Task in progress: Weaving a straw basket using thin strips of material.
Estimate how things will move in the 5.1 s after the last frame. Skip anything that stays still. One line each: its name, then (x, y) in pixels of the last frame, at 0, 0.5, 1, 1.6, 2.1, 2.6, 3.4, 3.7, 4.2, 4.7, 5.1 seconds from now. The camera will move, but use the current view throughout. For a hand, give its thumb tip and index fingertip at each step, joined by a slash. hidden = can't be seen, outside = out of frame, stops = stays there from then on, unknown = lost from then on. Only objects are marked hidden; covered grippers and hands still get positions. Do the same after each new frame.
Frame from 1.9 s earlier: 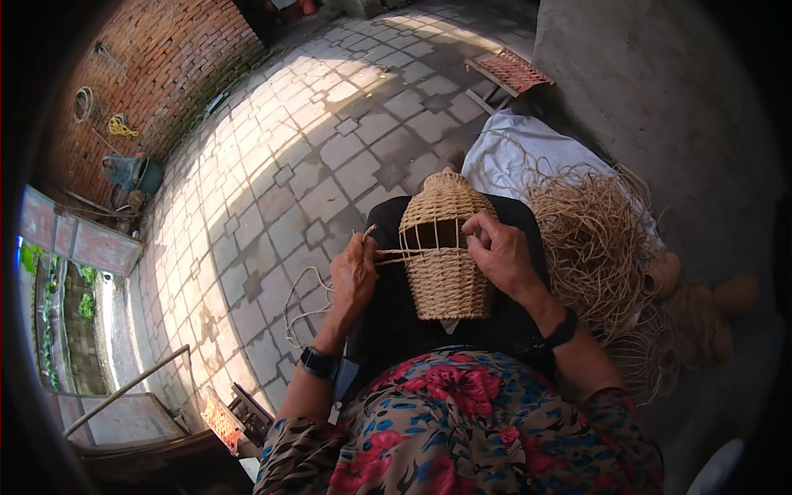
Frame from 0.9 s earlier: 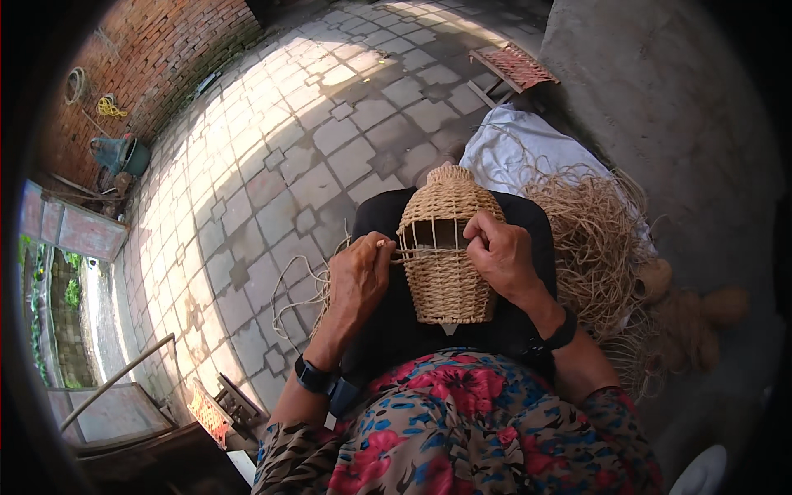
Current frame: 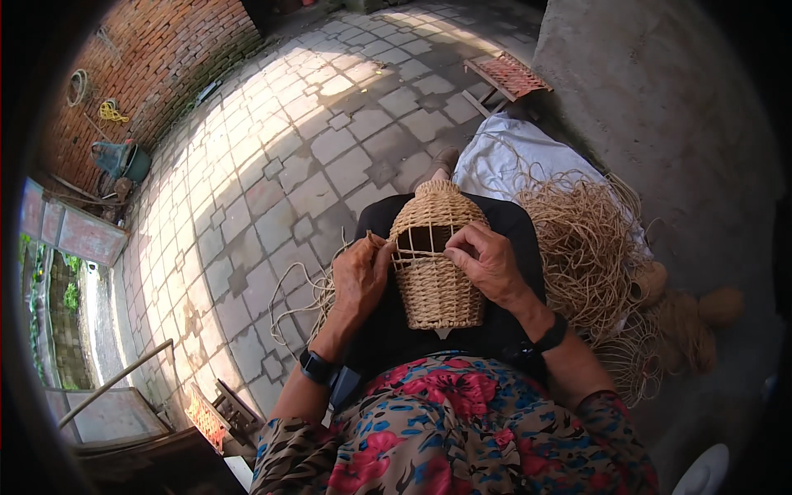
long straw weaving strand: (411, 254) (434, 252) (418, 254) (376, 262) (387, 213) (389, 215) (371, 224) (372, 223) (370, 260) (380, 237) (354, 246)
left hand: (390, 246)/(385, 251) (431, 229)/(433, 206) (416, 252)/(404, 229) (394, 271)/(402, 280) (424, 242)/(419, 230) (387, 263)/(381, 256) (403, 248)/(405, 239) (407, 242)/(399, 226) (348, 265)/(340, 264) (397, 253)/(393, 246) (321, 265)/(318, 263)
right hand: (450, 253)/(456, 249) (457, 259)/(446, 255) (469, 246)/(463, 242) (456, 253)/(462, 247) (458, 253)/(463, 247) (454, 250)/(461, 243) (469, 240)/(473, 233) (472, 239)/(475, 233) (473, 238)/(475, 231) (478, 239)/(479, 233) (481, 239)/(483, 233)

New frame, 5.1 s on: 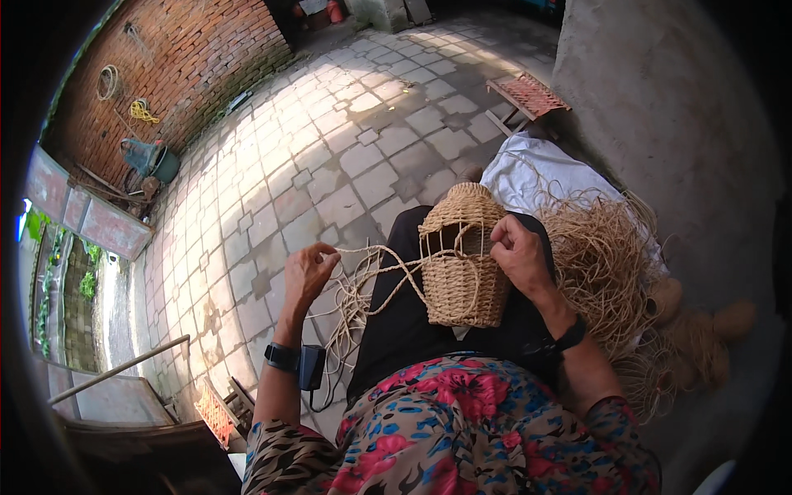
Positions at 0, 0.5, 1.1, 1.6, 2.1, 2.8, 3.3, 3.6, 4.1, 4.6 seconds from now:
long straw weaving strand: (376, 250) (422, 260) (427, 251) (361, 257) (378, 246) (438, 254) (385, 260) (425, 251) (411, 260) (415, 240)
left hand: (344, 265)/(340, 264) (418, 259)/(418, 256) (408, 249)/(410, 240) (289, 247)/(285, 245) (335, 238)/(327, 248) (421, 251)/(413, 250) (307, 242)/(301, 233) (402, 246)/(394, 248) (401, 241)/(395, 232) (422, 238)/(424, 245)

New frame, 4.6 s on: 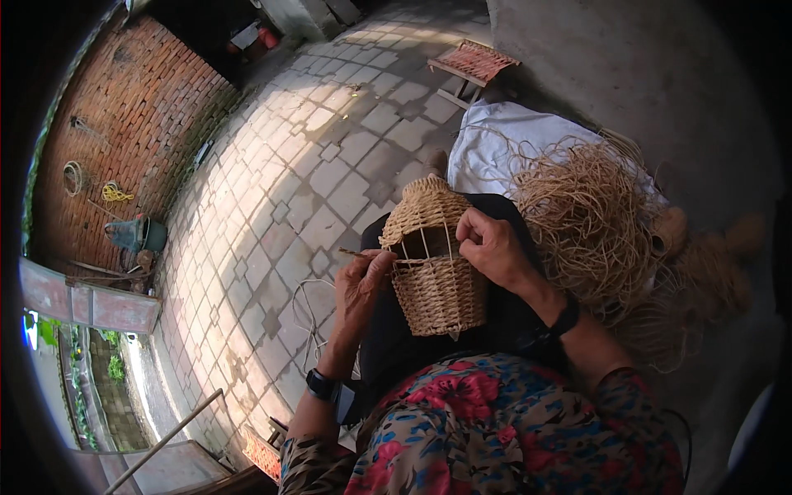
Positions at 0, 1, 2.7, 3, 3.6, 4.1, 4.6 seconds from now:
long straw weaving strand: (381, 257) (378, 268) (420, 259) (416, 253) (412, 235) (379, 273) (371, 246)
left hand: (386, 255)/(393, 259) (380, 269)/(382, 270) (407, 255)/(407, 260) (410, 252)/(405, 250) (413, 257)/(405, 231) (400, 281)/(403, 285) (410, 251)/(407, 252)
right hand: (465, 243)/(466, 238) (467, 245)/(467, 240) (456, 249)/(453, 243) (441, 263)/(430, 256) (434, 253)/(434, 247) (464, 236)/(459, 228) (464, 241)/(462, 233)

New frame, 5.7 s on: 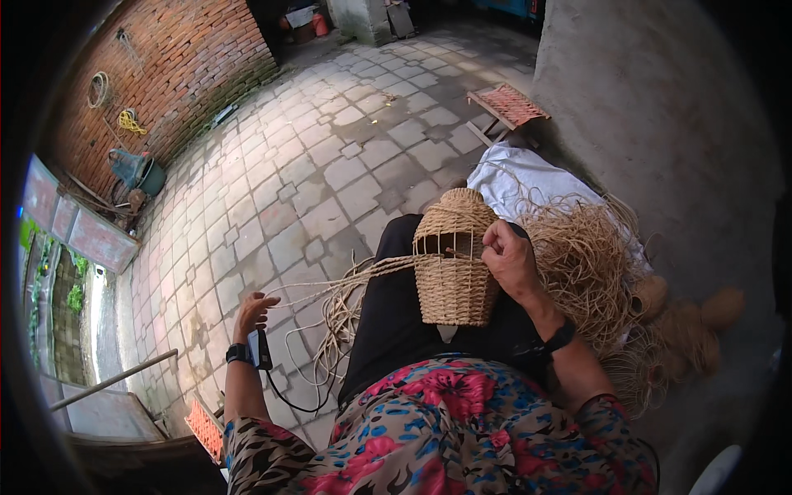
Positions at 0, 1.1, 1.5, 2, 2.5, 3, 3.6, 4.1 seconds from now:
long straw weaving strand: (365, 273) (429, 256) (449, 259) (410, 240) (436, 256) (370, 238) (435, 258) (434, 253)
left hand: (271, 300)/(265, 300) (422, 249)/(415, 247) (435, 243)/(434, 225) (371, 233)/(373, 216) (409, 253)/(412, 246) (286, 225)/(284, 227) (416, 260)/(418, 251) (420, 252)/(418, 247)
right hand: (486, 249)/(487, 242) (494, 255)/(497, 251) (499, 240)/(506, 237) (489, 245)/(493, 236) stops

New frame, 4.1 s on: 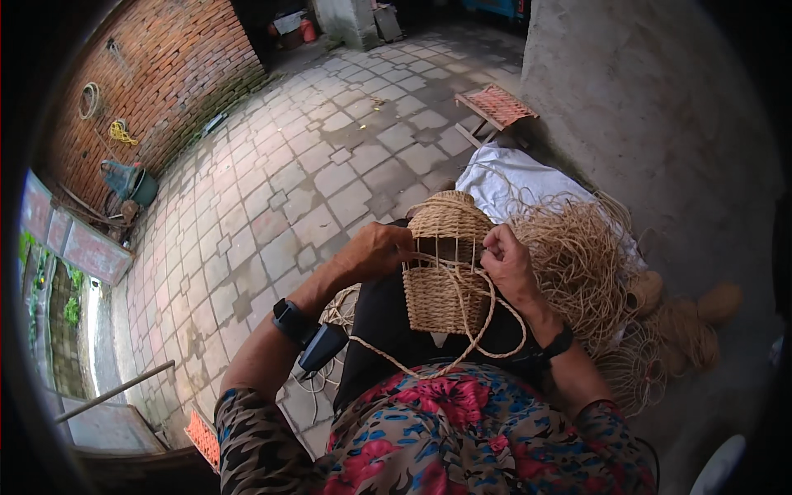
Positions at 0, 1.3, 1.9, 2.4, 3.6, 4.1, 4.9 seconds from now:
long straw weaving strand: (426, 259) (350, 280) (406, 257) (346, 270) (401, 245) (347, 224) (407, 260)
left hand: (412, 258)/(410, 253) (141, 306)/(142, 312) (382, 262)/(373, 267) (217, 288)/(222, 301) (401, 258)/(397, 265) (285, 261)/(285, 254) (399, 263)/(399, 254)
right hand: (486, 253)/(488, 243) (483, 252)/(486, 243) (483, 252)/(485, 244) (481, 251)/(487, 242) (475, 245)/(493, 235) (482, 230)/(492, 225) (497, 258)/(497, 258)

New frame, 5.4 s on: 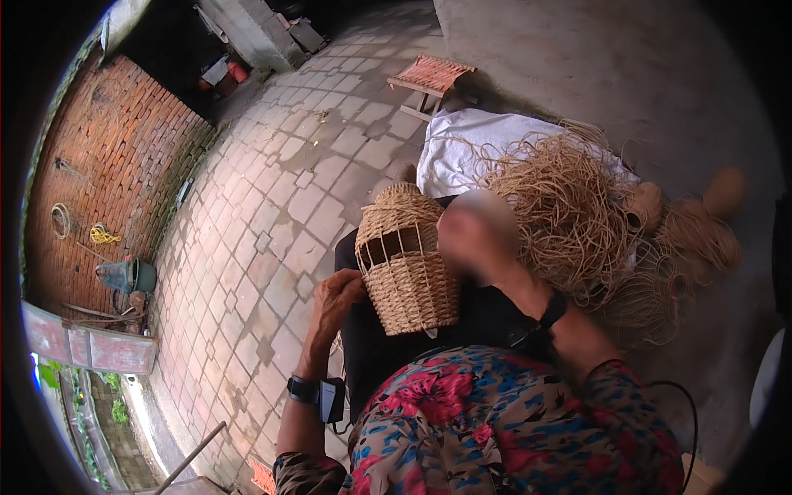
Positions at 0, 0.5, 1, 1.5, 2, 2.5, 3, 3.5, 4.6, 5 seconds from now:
long straw weaving strand: (364, 275) (363, 277) (384, 259) (391, 255) (379, 256) (384, 255) (394, 235) (351, 239) (403, 242) (407, 245)
left hand: (359, 281)/(362, 280) (353, 268)/(352, 262) (368, 264)/(364, 259) (377, 262)/(379, 254) (391, 268)/(389, 262) (392, 264)/(391, 259) (386, 238)/(380, 245) (414, 258)/(398, 257) (413, 252)/(393, 247) (418, 259)/(403, 256)
right hand: (443, 242)/(443, 233) (431, 248)/(432, 238) (424, 249)/(424, 242) (417, 254)/(418, 243) (378, 221)/(381, 217) (423, 252)/(418, 251) (453, 274)/(445, 272) (427, 220)/(425, 219) (413, 245)/(413, 243) (438, 251)/(428, 257)

